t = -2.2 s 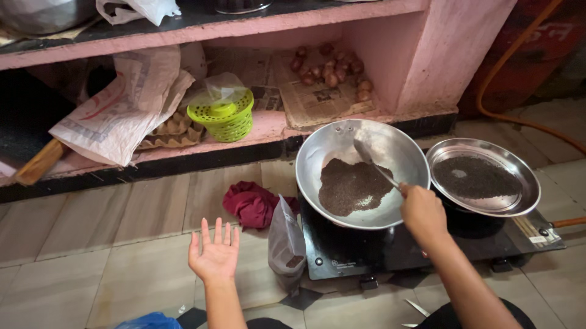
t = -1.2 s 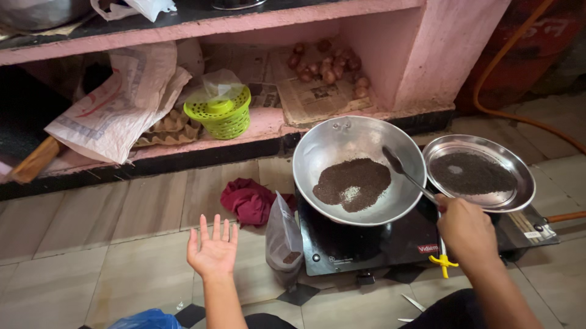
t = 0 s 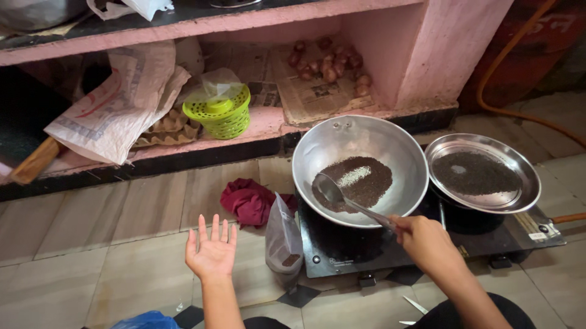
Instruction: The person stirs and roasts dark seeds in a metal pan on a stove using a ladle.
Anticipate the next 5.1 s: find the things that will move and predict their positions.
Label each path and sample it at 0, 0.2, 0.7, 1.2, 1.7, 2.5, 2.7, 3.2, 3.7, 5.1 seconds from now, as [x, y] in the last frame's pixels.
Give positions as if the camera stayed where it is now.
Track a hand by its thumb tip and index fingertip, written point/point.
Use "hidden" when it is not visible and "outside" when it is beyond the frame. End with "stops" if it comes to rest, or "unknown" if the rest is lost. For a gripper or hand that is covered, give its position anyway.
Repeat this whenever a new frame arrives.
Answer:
long steel ladle: [355, 207] [388, 191] [355, 211] [386, 187] [391, 179] [388, 173] [376, 174] [365, 209] [394, 199] [380, 195]
right hand: [402, 229]/[390, 218] [428, 227]/[416, 209] [404, 240]/[391, 223] [418, 212]/[411, 203] [426, 215]/[415, 201] [419, 202]/[412, 191] [407, 203]/[396, 187] [428, 231]/[406, 216] [433, 232]/[421, 217] [423, 231]/[415, 216]

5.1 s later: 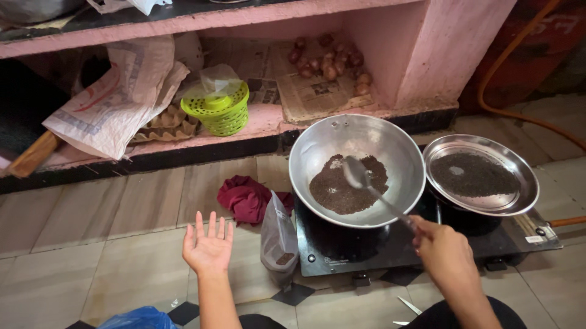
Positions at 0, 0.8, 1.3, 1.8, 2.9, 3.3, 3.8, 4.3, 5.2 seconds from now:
long steel ladle: [378, 196] [380, 207] [364, 201] [387, 195] [377, 187] [369, 187] [365, 176] [353, 195] [391, 196]
right hand: [420, 232]/[412, 218] [423, 245]/[415, 226] [414, 238]/[400, 220] [419, 228]/[413, 217] [410, 219]/[404, 209] [404, 211]/[395, 197] [400, 198]/[394, 190] [404, 217]/[393, 205] [436, 230]/[426, 218]

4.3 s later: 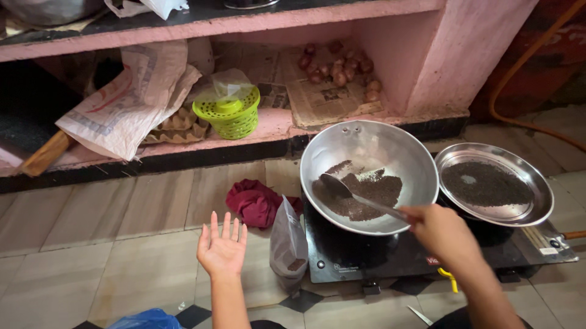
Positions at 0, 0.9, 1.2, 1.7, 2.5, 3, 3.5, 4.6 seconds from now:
long steel ladle: [364, 201] [403, 203] [403, 215] [395, 209] [384, 205] [406, 197] [369, 209] [377, 195]
left hand: [203, 227]/[214, 211] [205, 225]/[216, 209] [206, 224]/[216, 208] [206, 223]/[216, 208] [209, 228]/[218, 215] [213, 226]/[222, 214] stops
right hand: [417, 225]/[405, 212] [450, 239]/[439, 226] [445, 250]/[437, 234] [438, 248]/[426, 228] [422, 243]/[414, 228] [437, 233]/[432, 224] [413, 244]/[404, 230] [409, 223]/[401, 212]

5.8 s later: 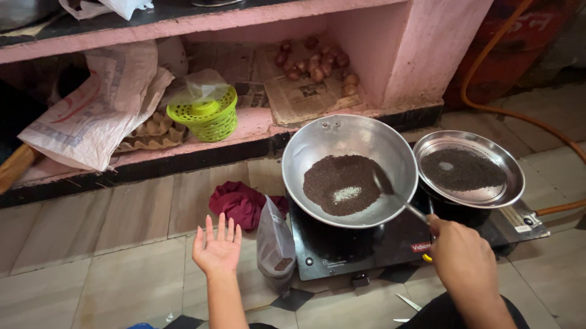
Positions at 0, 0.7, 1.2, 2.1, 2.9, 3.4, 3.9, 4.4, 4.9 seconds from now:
long steel ladle: [404, 202] [398, 207] [403, 191] [364, 196] [342, 186] [344, 184] [359, 200] [395, 184] [392, 195]
right hand: [438, 236]/[432, 222] [430, 248]/[424, 225] [431, 226]/[424, 205] [398, 223]/[389, 212] [377, 207]/[368, 197] [377, 203]/[368, 193] [399, 228]/[389, 210] [424, 217]/[416, 203] [423, 223]/[415, 209]

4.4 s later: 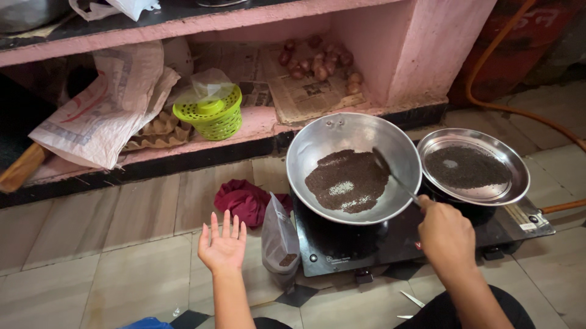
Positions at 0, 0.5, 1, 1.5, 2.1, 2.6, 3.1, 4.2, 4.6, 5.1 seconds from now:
long steel ladle: [399, 181] [396, 191] [390, 180] [410, 185] [410, 198] [413, 182] [397, 175] [348, 171] [347, 189] [373, 207]
right hand: [429, 213]/[421, 199] [428, 219]/[419, 205] [426, 210]/[417, 198] [441, 218]/[433, 204] [439, 223]/[433, 213] [436, 206]/[441, 196] [433, 198]/[424, 190] [391, 185]/[379, 179] [403, 201]/[383, 191] [440, 220]/[412, 211]

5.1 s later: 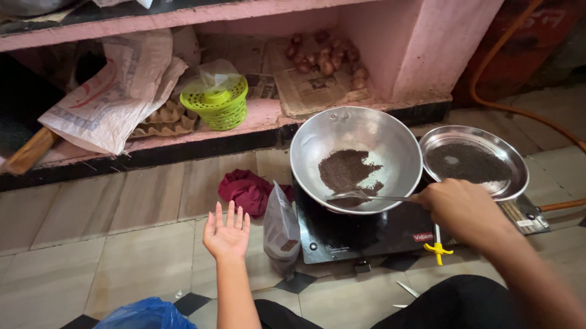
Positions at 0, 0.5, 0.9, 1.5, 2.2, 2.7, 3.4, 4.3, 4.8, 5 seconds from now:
long steel ladle: [375, 197] [410, 193] [376, 174] [415, 196] [406, 199] [408, 199] [395, 176] [397, 186] [424, 191] [423, 194]
right hand: [441, 211]/[413, 203] [464, 202]/[444, 198] [419, 191]/[404, 183] [489, 212]/[466, 202] [464, 217]/[445, 204] [487, 214]/[465, 207] [464, 207]/[441, 187] [473, 218]/[446, 198] [491, 197]/[486, 196] [487, 198]/[472, 197]

